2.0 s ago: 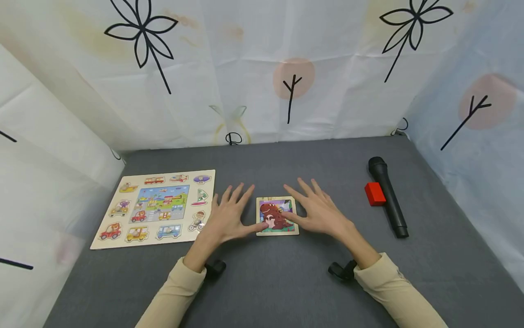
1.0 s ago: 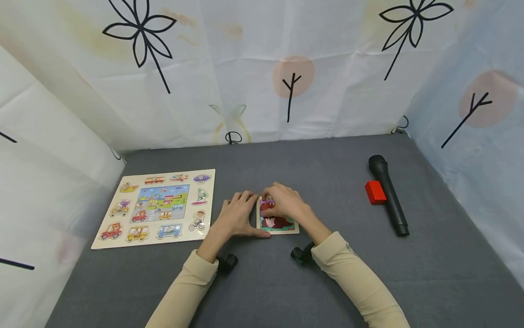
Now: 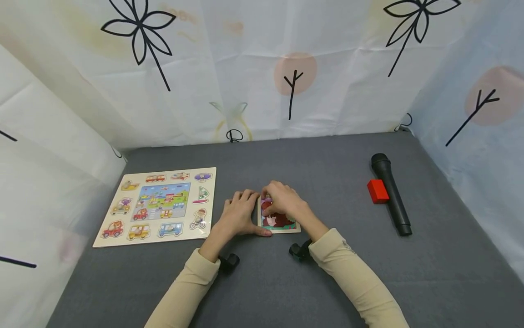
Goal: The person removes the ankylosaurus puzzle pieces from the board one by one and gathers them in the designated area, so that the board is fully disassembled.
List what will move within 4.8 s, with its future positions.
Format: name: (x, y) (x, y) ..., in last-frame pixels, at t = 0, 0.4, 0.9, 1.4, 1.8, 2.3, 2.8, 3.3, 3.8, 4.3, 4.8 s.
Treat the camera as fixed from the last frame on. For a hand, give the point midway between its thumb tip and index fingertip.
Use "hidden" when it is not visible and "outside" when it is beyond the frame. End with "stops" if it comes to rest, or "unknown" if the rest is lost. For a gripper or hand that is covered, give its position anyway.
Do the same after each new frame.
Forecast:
purple and red corner puzzle piece: (267, 202) (266, 202) (267, 200) (268, 199) (282, 183) (296, 176) (298, 179) stops
right hand: (260, 208) (261, 207) (262, 204) (264, 199) (279, 185) (294, 178) (296, 180) (289, 178) (273, 186) (261, 200) (262, 210)

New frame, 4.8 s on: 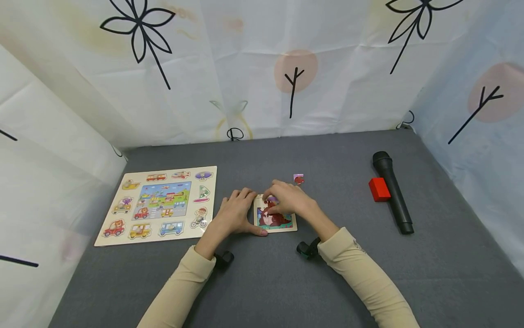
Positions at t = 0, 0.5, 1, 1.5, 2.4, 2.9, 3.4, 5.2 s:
purple and red edge puzzle piece: (272, 200) (272, 200) (271, 200) (272, 199) (277, 196) (303, 183) (313, 179) (313, 177)
right hand: (264, 209) (264, 210) (265, 209) (264, 209) (270, 200) (298, 184) (309, 181) (310, 178)

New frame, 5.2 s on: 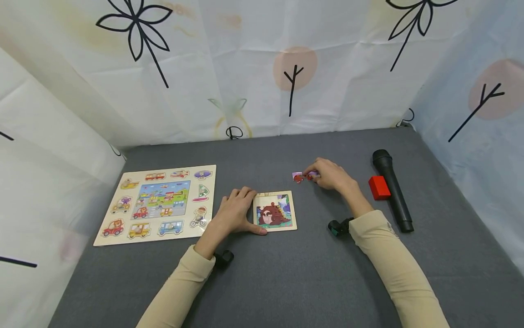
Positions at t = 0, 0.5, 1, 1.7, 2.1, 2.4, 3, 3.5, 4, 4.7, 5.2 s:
purple, white and green corner puzzle piece: (284, 199) (284, 199) (284, 199) (284, 199) (284, 199) (284, 199) (283, 200) (284, 201) (283, 201) (283, 198) (307, 180)
right hand: (310, 177) (309, 177) (309, 177) (303, 179) (292, 186) (282, 194) (278, 206) (278, 207) (278, 207) (279, 199) (305, 179)

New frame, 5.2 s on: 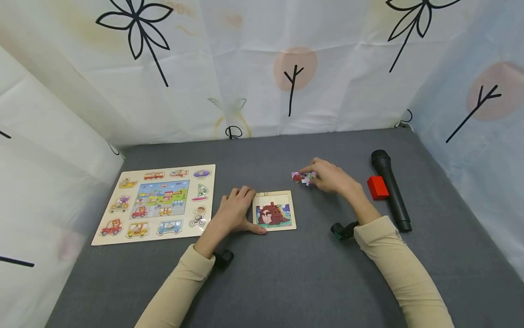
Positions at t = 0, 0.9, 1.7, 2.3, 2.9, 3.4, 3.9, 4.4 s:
purple, white and green corner puzzle piece: (307, 179) (328, 176) stops
right hand: (304, 179) (326, 173) (324, 174) (320, 173) (293, 183) (271, 196) (257, 212) (257, 218)

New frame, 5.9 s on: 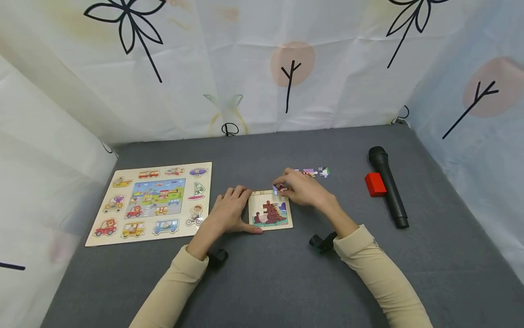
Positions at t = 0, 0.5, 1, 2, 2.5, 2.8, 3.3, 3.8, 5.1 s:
puzzle piece with dinosaur face: (279, 190) (295, 182) (296, 185) stops
right hand: (276, 191) (292, 183) (294, 186) (294, 186) (290, 186) (280, 190) (266, 201) (259, 212) (262, 216)

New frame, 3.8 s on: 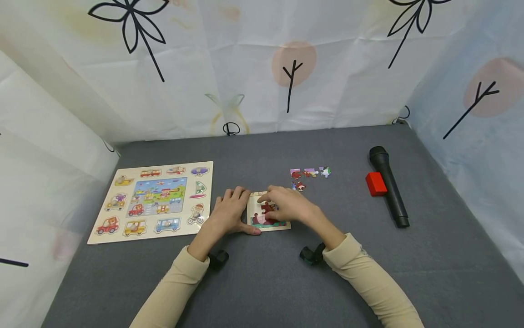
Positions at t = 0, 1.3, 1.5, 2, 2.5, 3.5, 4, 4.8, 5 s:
dark red center puzzle piece: (268, 209) (269, 208) (268, 207) (268, 207) (276, 200) (314, 185) stops
right hand: (260, 211) (263, 215) (263, 215) (264, 213) (270, 205) (311, 187) stops

